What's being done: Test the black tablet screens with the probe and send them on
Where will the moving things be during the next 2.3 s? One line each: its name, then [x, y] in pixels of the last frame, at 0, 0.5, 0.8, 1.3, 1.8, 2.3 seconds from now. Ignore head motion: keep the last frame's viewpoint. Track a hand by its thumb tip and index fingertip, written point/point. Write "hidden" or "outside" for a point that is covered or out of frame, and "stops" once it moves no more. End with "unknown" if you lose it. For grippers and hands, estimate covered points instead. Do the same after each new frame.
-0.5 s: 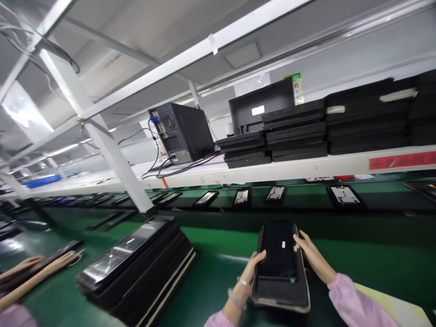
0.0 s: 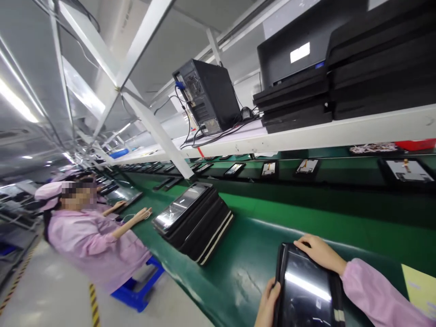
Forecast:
black tablet in black foam tray: hidden hidden [289, 307] outside hidden hidden
black tablet in tape-edged foam tray: [309, 292] [313, 310] [331, 315] [351, 322] outside outside
left hand: [278, 284]/[282, 279] [282, 247]/[287, 244] [285, 249]/[291, 252] [295, 271]/[301, 285] [272, 279]/[277, 269] [269, 326]/[273, 309]
right hand: [294, 245]/[296, 250] [305, 260]/[312, 264] [319, 239]/[327, 247] [325, 231]/[334, 244] [290, 254]/[302, 262] [299, 276]/[298, 278]

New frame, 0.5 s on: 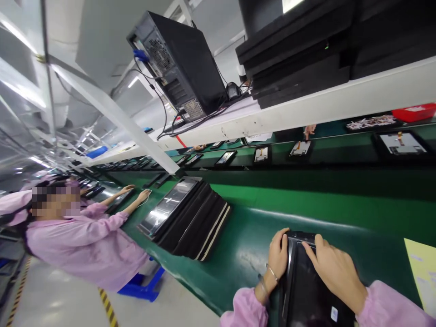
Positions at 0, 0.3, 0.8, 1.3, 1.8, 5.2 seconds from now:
black tablet in black foam tray: hidden [295, 290] outside hidden hidden hidden
black tablet in tape-edged foam tray: [319, 291] [337, 295] [357, 299] [320, 324] outside hidden
left hand: [284, 234]/[289, 229] [287, 236]/[294, 237] [299, 257]/[306, 269] [277, 268]/[281, 256] [277, 314]/[279, 294] unknown
right hand: [308, 244]/[316, 247] [322, 224]/[330, 230] [329, 214]/[337, 226] [294, 241]/[306, 246] [305, 262]/[303, 263] unknown

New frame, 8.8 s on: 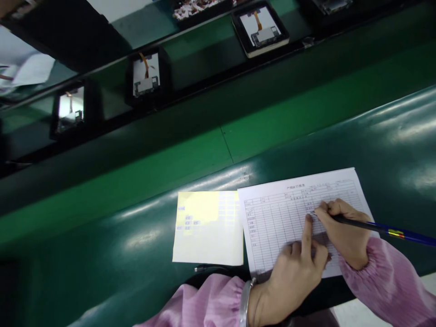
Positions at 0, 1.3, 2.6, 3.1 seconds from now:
blue ballpoint pen: [378, 228] [358, 225] [376, 264] [374, 264]
left hand: [321, 255]/[311, 247] [290, 274]/[285, 265] [314, 279]/[318, 254] [315, 280]/[319, 255]
right hand: [318, 204]/[334, 224] [328, 197]/[330, 212] [327, 227]/[339, 251] [324, 227]/[337, 251]

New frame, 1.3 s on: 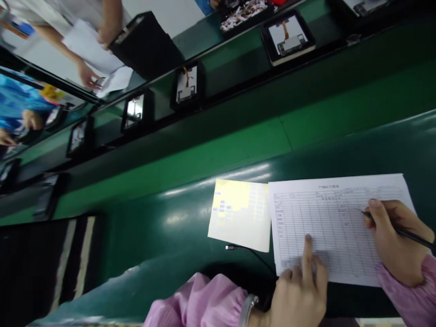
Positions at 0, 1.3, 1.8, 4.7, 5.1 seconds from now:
blue ballpoint pen: [405, 233] [427, 278] [425, 277] outside outside
white printed paper forms: [341, 231] [343, 229] [342, 229] outside outside
yellow sticker sheet: [240, 214] [240, 214] [240, 214] [240, 214] [225, 234]
black probe cable: [232, 247] [232, 247] [232, 247] hidden [245, 237]
left hand: [317, 272]/[312, 262] [344, 284]/[350, 260] [344, 285]/[351, 261] unknown
right hand: [367, 200]/[368, 217] [363, 232]/[377, 260] [360, 231]/[374, 259] unknown

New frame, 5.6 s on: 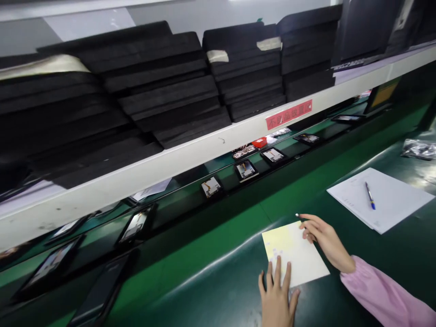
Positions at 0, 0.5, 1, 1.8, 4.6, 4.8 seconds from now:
yellow sticker sheet: [294, 255] [334, 225] stops
black probe cable: [301, 216] [288, 224] [286, 232] [273, 254] hidden hidden
lit-screen tablet in black foam tray: [104, 291] [104, 291] [104, 291] [104, 291] [163, 250] [171, 246]
left hand: [292, 287]/[290, 264] [301, 257]/[308, 250] [329, 269]/[328, 248] [281, 268]/[280, 267] [161, 254]/[159, 256] [160, 261]/[161, 261]
right hand: [305, 225]/[300, 218] [291, 226]/[285, 225] [291, 232]/[286, 232] [279, 251]/[275, 253] unknown

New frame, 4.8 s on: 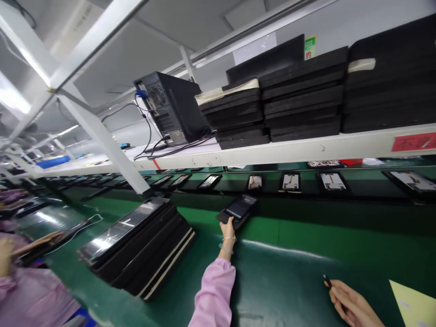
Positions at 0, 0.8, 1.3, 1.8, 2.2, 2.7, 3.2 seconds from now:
lit-screen tablet in black foam tray: [238, 210] [280, 306] [281, 306] [282, 306] [284, 304] stops
left hand: [228, 215]/[229, 215] [243, 281]/[243, 271] [246, 283]/[247, 276] [248, 281]/[246, 270] outside [290, 326]/outside outside

